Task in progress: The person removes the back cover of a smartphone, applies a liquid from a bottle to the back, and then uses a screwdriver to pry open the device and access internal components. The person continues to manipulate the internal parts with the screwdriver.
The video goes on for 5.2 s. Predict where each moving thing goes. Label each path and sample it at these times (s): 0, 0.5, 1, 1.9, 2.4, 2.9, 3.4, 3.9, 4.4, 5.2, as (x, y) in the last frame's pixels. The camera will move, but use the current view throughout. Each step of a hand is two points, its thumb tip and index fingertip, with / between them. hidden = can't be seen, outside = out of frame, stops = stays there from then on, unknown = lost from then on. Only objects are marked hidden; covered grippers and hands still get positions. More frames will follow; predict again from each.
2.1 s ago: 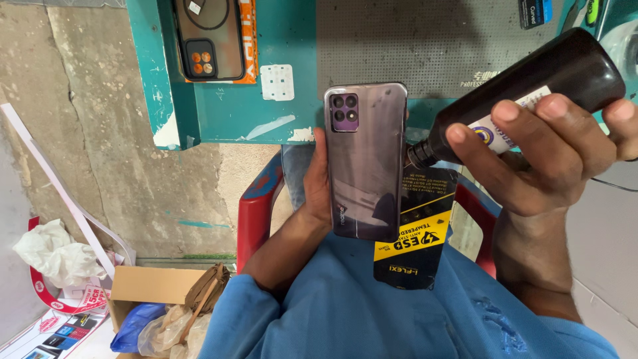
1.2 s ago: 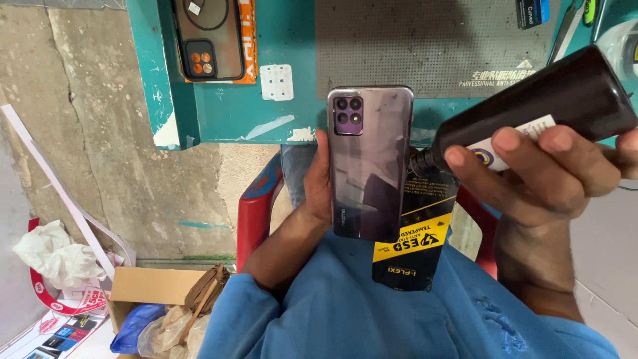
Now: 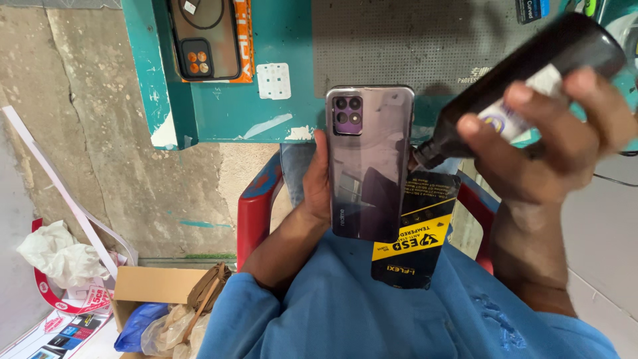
purple smartphone: (369, 164) (350, 154) (350, 158) (361, 168) (359, 155) (423, 157) (403, 148) (403, 142) (398, 140) (392, 137)
phone back cover: (369, 164) (350, 154) (352, 158) (363, 168) (381, 157) (478, 180) (452, 172) (451, 161) (445, 160) (440, 155)
dark brown bottle: (523, 90) (503, 22) (481, 41) stops
black and yellow tempered glass card: (413, 229) (407, 211) (413, 203) (427, 213) (425, 189) (427, 207) (429, 225) (426, 208) (422, 202) (423, 195)
purple camera lens cover: (347, 114) (323, 107) (323, 120) (332, 130) (352, 121) hidden hidden hidden hidden hidden
left hand: (315, 130)/(389, 120) (292, 126)/(376, 107) (293, 145)/(379, 133) (306, 152)/(380, 135) (358, 156)/(391, 143) (451, 234)/(411, 134) (428, 215)/(386, 127) (440, 211)/(389, 123) (438, 206)/(390, 121) (433, 201)/(392, 120)
right hand: (463, 124)/(464, 134) (462, 48)/outside (416, 178)/(422, 162) (422, 159)/(422, 150) (415, 140)/(412, 133) (425, 156)/(424, 153) (439, 155)/(439, 154) (439, 158)/(438, 160) (437, 167)/(436, 171) (430, 176)/(432, 183)

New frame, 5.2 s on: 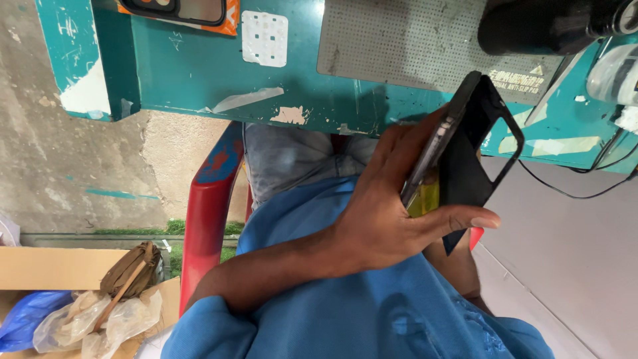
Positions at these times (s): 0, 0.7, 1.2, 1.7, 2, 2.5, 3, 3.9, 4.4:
purple smartphone: (441, 142) (382, 161) (366, 160) (369, 162) (371, 163) (376, 166) (377, 167) (343, 113) (314, 122)
phone back cover: (473, 165) (378, 180) (357, 161) (358, 163) (360, 164) (364, 167) (365, 168) (430, 70) (408, 75)
black and yellow tempered glass card: (427, 196) (429, 187) (419, 191) (423, 189) (422, 189) (421, 185) (428, 183) (471, 131) (460, 119)
purple camera lens cover: hidden (364, 132) (347, 120) (348, 121) (351, 121) (353, 125) (354, 127) (327, 69) (291, 74)
left hand: (487, 231)/(442, 119) (355, 201)/(399, 123) (326, 127)/(383, 110) (326, 129)/(386, 112) (331, 132)/(386, 111) (333, 138)/(385, 107) (333, 140)/(387, 110) (303, 88)/(351, 73) (246, 90)/(338, 71)
right hand: (439, 178)/(436, 184) (434, 157)/(445, 155) (425, 158)/(435, 164) (432, 155)/(438, 155) (432, 153)/(439, 153) (431, 149)/(437, 148) (434, 151)/(442, 150) (502, 76)/(511, 78) (483, 65)/(493, 62)

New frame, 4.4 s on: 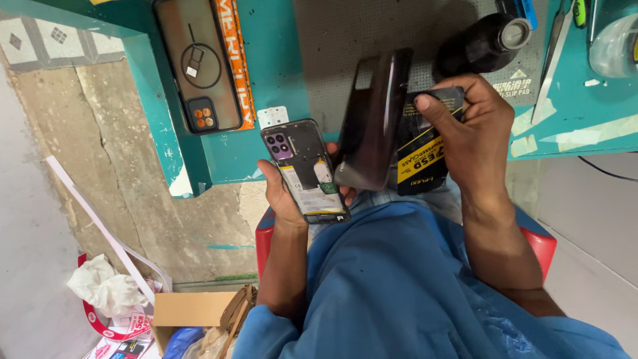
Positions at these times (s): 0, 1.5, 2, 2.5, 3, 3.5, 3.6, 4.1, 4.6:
purple smartphone: (305, 173) (309, 151) (312, 152) (310, 157) (306, 169) (259, 200) (255, 202) (272, 195) (316, 174)
phone back cover: (372, 120) (376, 101) (388, 111) (388, 111) (388, 111) (388, 111) (388, 111) (372, 109) (456, 79)
dark brown bottle: (481, 47) (481, 47) (481, 47) (481, 47) (481, 47) (272, 56) (247, 48) (236, 59) (236, 59)
black and yellow tempered glass card: (424, 143) (411, 180) (450, 181) (535, 64) stops
purple camera lens cover: (280, 146) (277, 119) (283, 122) (281, 131) (277, 142) (222, 181) (220, 183) (236, 174) (282, 142)
left hand: (255, 163)/(312, 134) (247, 146)/(336, 110) (252, 148)/(338, 116) (255, 152)/(336, 120) (252, 163)/(333, 128) (206, 203)/(276, 157) (202, 205)/(271, 157) (220, 195)/(290, 153) (260, 161)/(341, 132)
right hand: (420, 98)/(431, 92) (389, 138)/(380, 95) (453, 141)/(461, 115) (609, 20)/(617, 25) (437, 82)/(499, 37) (273, 83)/(287, 37) (252, 79)/(262, 34) (332, 184)/(323, 141) (422, 153)/(427, 138)

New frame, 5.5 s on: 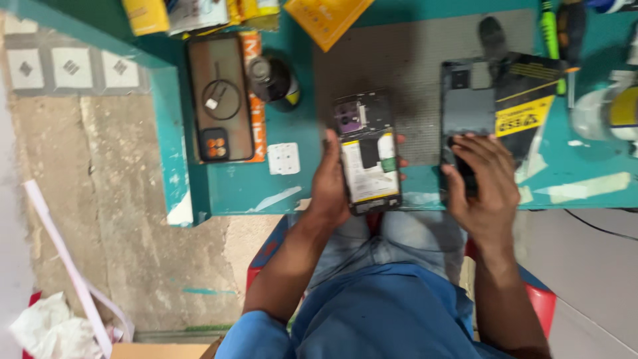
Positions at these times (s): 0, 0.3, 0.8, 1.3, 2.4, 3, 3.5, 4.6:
purple smartphone: (367, 153) (370, 151) (371, 151) (356, 142) (336, 143) (326, 180) (391, 156) (406, 127)
phone back cover: (468, 115) (524, 97) stops
flat yellow box: (327, 17) (327, 17) (327, 17) (327, 17) outside (420, 122) (395, 126) (395, 126)
purple camera lens cover: (348, 117) (351, 115) (352, 116) (328, 114) (295, 124) (275, 179) (359, 168) (364, 144)
left hand: (323, 129)/(384, 123) (323, 128)/(388, 124) (326, 129)/(386, 125) (309, 134)/(368, 116) (280, 148)/(336, 111) (288, 221)/(300, 133) (390, 205)/(370, 126) (366, 168)/(329, 86)
right hand: (448, 160)/(456, 149) (449, 160)/(449, 155) (387, 179)/(403, 154) (404, 157)/(405, 140) (430, 34)/(408, 2) (429, 177)/(432, 159) (418, 205)/(438, 116) (423, 159)/(442, 91)

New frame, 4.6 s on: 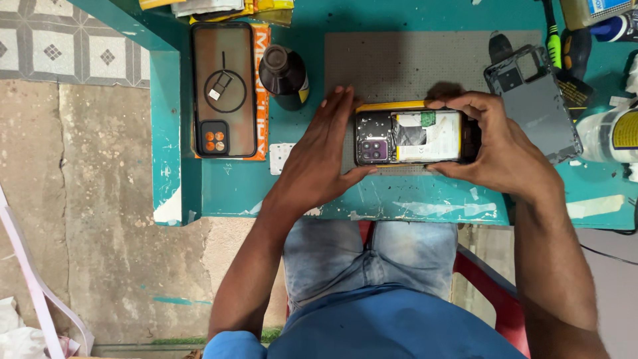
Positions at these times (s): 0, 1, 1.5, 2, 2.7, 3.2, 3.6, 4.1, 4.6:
black and orange screwdriver: (576, 52) (576, 52) (576, 52) (540, 82) (491, 121) (451, 154) (443, 155) (443, 155) (434, 151)
left hand: (375, 174)/(345, 89) (365, 174)/(350, 110) (369, 174)/(353, 108) (369, 179)/(352, 115) (369, 168)/(354, 109) (366, 170)/(349, 110) (365, 171)/(347, 110) (366, 165)/(360, 132) (358, 162)/(359, 140)
right hand: (430, 169)/(456, 103) (556, 26)/(563, 21) (606, 35)/(607, 30) (569, 61)/(588, 56) (472, 138)/(535, 120) (433, 160)/(508, 154) (422, 167)/(497, 158) (424, 164)/(497, 156) (414, 158)/(482, 143)

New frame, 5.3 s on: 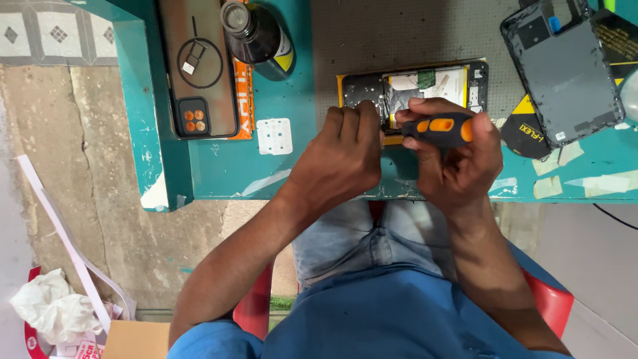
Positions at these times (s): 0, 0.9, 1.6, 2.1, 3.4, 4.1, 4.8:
black and orange screwdriver: (437, 129) (434, 124) (433, 125) (429, 126) (432, 117) (427, 119) (419, 123)
purple camera lens cover: hidden hidden (375, 113) hidden hidden hidden (203, 95)
left hand: (363, 141)/(354, 120) (367, 134)/(360, 112) (366, 145)/(373, 112) (341, 145)/(354, 120) (284, 148)/(291, 115) (210, 103)/(210, 64) (179, 104)/(173, 59)
right hand: (415, 129)/(484, 109) (414, 133)/(451, 107) (401, 140)/(456, 105) (393, 145)/(442, 113) (405, 134)/(470, 97) (402, 134)/(465, 96) (395, 136)/(444, 105)

